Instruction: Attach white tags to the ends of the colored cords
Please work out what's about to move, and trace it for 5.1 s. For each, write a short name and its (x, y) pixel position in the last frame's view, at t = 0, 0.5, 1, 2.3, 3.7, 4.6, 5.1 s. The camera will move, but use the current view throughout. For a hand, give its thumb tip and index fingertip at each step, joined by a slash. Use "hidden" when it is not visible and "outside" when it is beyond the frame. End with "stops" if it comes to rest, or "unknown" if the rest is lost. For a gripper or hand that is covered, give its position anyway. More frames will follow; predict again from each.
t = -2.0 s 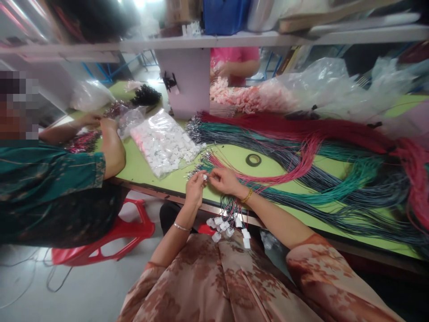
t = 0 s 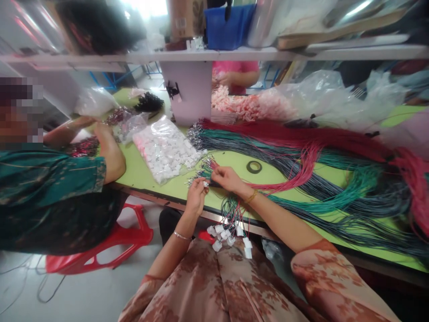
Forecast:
black tape roll: (254, 166) (254, 166) (254, 166) (246, 162) (214, 187) stops
left hand: (204, 181)/(204, 180) (208, 183)/(208, 183) (210, 185)/(209, 185) (211, 185)/(204, 191) (206, 176)/(205, 181) (210, 181)/(206, 188) (214, 193)/(212, 199)
right hand: (212, 177)/(215, 180) (211, 183)/(216, 187) (212, 186)/(215, 190) (248, 165)/(248, 169) (218, 194)/(220, 194) (218, 194)/(215, 192) (206, 184)/(208, 180)

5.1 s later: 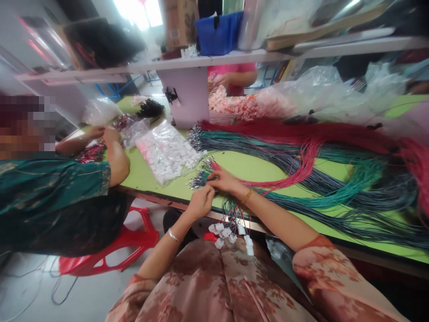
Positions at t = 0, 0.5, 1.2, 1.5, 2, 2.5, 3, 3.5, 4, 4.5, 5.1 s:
black tape roll: (213, 185) (212, 186) (211, 185) (210, 185) (213, 201) hidden hidden hidden (253, 161) stops
right hand: (206, 183)/(208, 180) (213, 181)/(216, 179) (208, 184)/(211, 183) (208, 183)/(213, 176) (214, 198)/(216, 205) (214, 197)/(217, 202) (217, 212)/(220, 217) (246, 156)/(246, 149) (219, 181)/(219, 180) (223, 181)/(221, 181) (218, 181)/(216, 181)

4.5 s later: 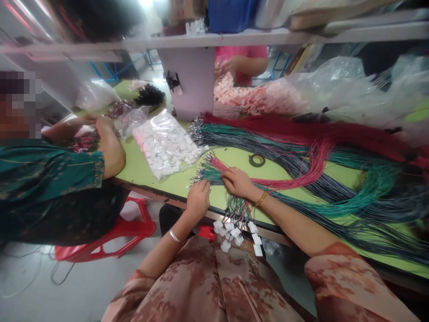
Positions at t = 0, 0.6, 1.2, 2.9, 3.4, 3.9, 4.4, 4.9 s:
clear bag of white tags: (166, 144) (166, 144) (164, 143) hidden (163, 134) (164, 138) (166, 142) (166, 142)
left hand: (209, 188)/(213, 182) (206, 196)/(210, 195) (188, 149)/(177, 140) unknown
right hand: (224, 180)/(221, 179) (218, 180)/(216, 179) (211, 190)/(211, 190) (209, 187)/(210, 188) (208, 185)/(209, 186) (208, 185)/(210, 186) (216, 186)/(217, 187) (219, 185)/(219, 188)

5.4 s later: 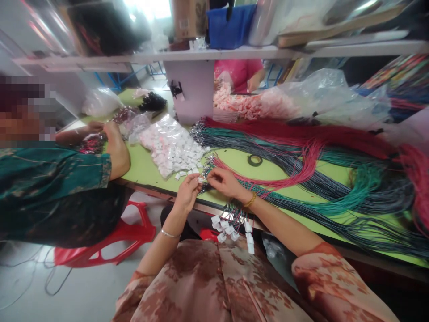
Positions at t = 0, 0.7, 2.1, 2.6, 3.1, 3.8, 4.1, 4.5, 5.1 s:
small white tag: (200, 180) (213, 184) (210, 181) (212, 179) stops
left hand: (200, 178)/(199, 176) (212, 181)/(213, 180) (211, 177)/(208, 176) (210, 175)/(210, 176) (214, 174)/(212, 175) (219, 176)/(217, 177) (218, 176)/(216, 177) stops
right hand: (209, 181)/(209, 182) (217, 187)/(218, 190) (211, 168)/(213, 170) (220, 183)/(221, 183) (219, 181)/(219, 183) (227, 163)/(227, 164) stops

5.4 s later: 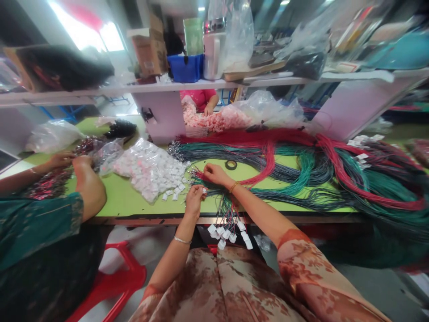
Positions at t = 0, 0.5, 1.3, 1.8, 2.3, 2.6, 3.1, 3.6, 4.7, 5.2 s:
left hand: (204, 187)/(202, 187) (201, 187)/(200, 187) (203, 187)/(203, 188) (207, 189)/(207, 191) (216, 195)/(216, 197) (231, 199)/(231, 201) (233, 212)/(230, 215) (192, 197)/(191, 193) (199, 184)/(194, 183) (196, 186)/(193, 187)
right hand: (205, 173)/(205, 174) (204, 179)/(206, 182) (206, 189)/(210, 193) (215, 190)/(215, 189) (251, 192)/(250, 182) (266, 189)/(264, 184) (258, 192)/(253, 182) (218, 193)/(216, 192) (218, 193)/(218, 194) (208, 192)/(210, 193)

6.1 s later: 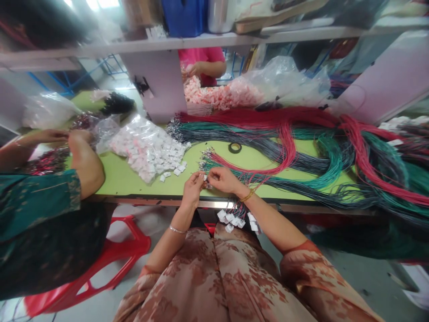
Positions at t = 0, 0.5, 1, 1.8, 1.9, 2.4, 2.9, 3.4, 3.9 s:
right hand: (210, 180)/(213, 183) (211, 181)/(214, 187) (214, 173)/(214, 176) (209, 166)/(210, 168) (211, 169)/(213, 172) (214, 179)/(218, 182) (214, 179)/(217, 183) (220, 160)/(222, 161) (222, 157)/(223, 159)

